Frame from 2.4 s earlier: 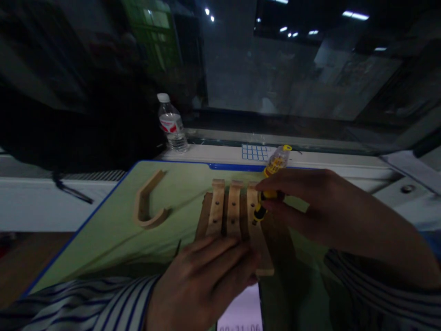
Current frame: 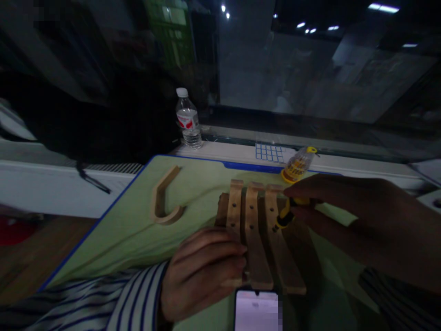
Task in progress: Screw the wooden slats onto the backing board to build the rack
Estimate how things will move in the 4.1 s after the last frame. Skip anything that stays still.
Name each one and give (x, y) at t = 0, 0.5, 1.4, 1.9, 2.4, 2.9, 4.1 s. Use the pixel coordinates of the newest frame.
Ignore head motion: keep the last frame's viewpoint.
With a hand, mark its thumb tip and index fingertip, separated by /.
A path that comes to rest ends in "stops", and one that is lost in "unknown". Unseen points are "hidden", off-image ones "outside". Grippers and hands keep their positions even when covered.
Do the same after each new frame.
left hand: (237, 279)/(246, 266) (242, 272)/(247, 272) (271, 305)/(281, 296) (275, 300)/(288, 289) (272, 303)/(286, 288) (274, 294)/(277, 272) (292, 223)/(285, 214)
right hand: (305, 211)/(286, 202) (306, 215)/(285, 202) (302, 213)/(286, 203) (302, 213)/(287, 206) (300, 211)/(283, 203) (300, 212)/(282, 202) (293, 212)/(282, 207)

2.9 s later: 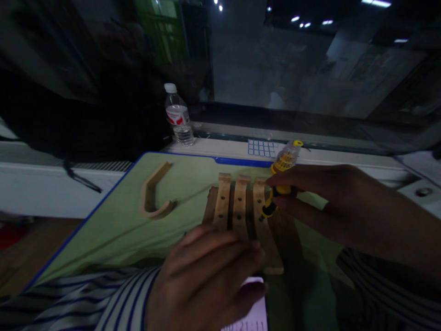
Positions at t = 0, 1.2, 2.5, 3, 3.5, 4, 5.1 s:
left hand: (255, 277)/(259, 257) (276, 213)/(271, 205) (272, 215)/(268, 212) (270, 215)/(265, 212) (269, 215)/(268, 215) stops
right hand: (281, 201)/(265, 193) (274, 201)/(266, 198) (282, 203)/(280, 209) (283, 203)/(264, 201) (281, 203)/(265, 199) (276, 209)/(267, 208) (272, 210)/(267, 209)

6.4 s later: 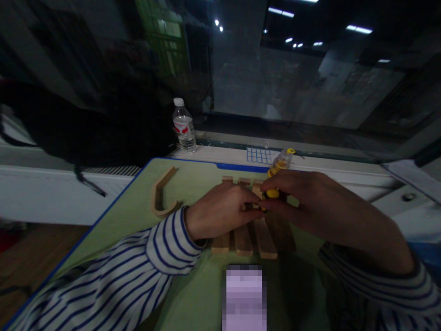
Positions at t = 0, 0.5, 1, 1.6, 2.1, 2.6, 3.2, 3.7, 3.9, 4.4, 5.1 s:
left hand: (262, 215)/(265, 212) (265, 214)/(268, 211) (264, 213)/(264, 212) (259, 208)/(267, 208) (264, 203)/(269, 207) (263, 207)/(264, 208) (257, 196)/(265, 197) (265, 260)/(266, 250) (263, 261)/(264, 252) stops
right hand: (263, 205)/(264, 201) (263, 205)/(270, 199) (276, 208)/(257, 195) (277, 203)/(258, 198) (278, 201)/(272, 205) (276, 202)/(270, 207) (276, 200)/(258, 194) (275, 198)/(262, 196) (275, 197)/(268, 200) (272, 200)/(267, 199) (270, 202)/(254, 197)

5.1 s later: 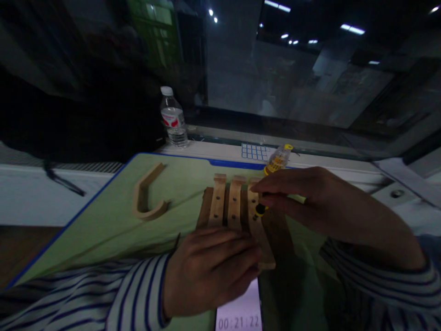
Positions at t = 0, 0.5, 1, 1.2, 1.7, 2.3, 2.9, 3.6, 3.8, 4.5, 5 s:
left hand: (258, 267)/(262, 257) (259, 267)/(264, 255) (259, 268)/(264, 257) (259, 267)/(264, 257) (258, 268)/(262, 255) (260, 268)/(265, 256) (258, 267)/(264, 255) (235, 252)/(265, 250) (234, 252)/(265, 248) (238, 264)/(267, 252) (243, 268)/(271, 255)
right hand: (269, 203)/(251, 198) (280, 202)/(249, 190) (275, 205)/(277, 212) (271, 205)/(273, 210) (269, 209)/(241, 190) (271, 207)/(249, 201) (265, 207)/(256, 198) (267, 210)/(247, 205) (273, 212)/(248, 196) (266, 206)/(256, 197) (264, 211)/(250, 202)

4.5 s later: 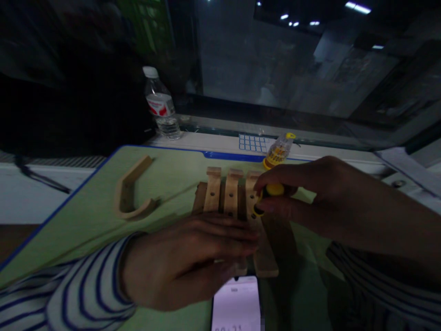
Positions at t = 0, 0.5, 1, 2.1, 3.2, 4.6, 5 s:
left hand: (234, 272)/(268, 256) (240, 276)/(272, 260) (237, 286)/(270, 256) (235, 279)/(270, 257) (233, 295)/(265, 251) (235, 248)/(257, 230) (263, 215)/(259, 207)
right hand: (267, 205)/(255, 195) (265, 212)/(248, 201) (262, 211)/(245, 207) (270, 206)/(258, 191) (271, 204)/(253, 191) (262, 198)/(258, 199) (260, 200)/(254, 197)

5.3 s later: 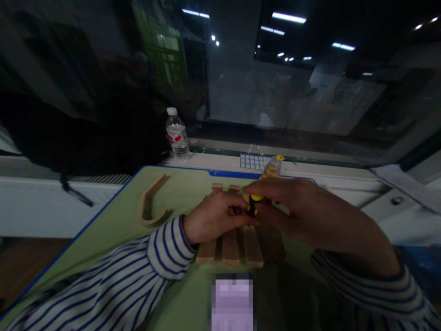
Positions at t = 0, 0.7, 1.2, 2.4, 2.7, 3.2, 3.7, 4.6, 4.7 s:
left hand: (255, 222)/(252, 219) (257, 223)/(259, 217) (256, 222)/(253, 220) (256, 222)/(256, 220) (253, 221)/(261, 222) (257, 225)/(258, 217) (254, 222)/(256, 222) (257, 220)/(253, 218) (255, 219)/(251, 219)
right hand: (259, 207)/(243, 203) (254, 204)/(260, 206) (262, 206)/(246, 206) (265, 206)/(244, 205) (255, 210)/(254, 210) (251, 206)/(252, 205) (259, 208)/(250, 209) (251, 207)/(245, 194) (255, 207)/(242, 194)

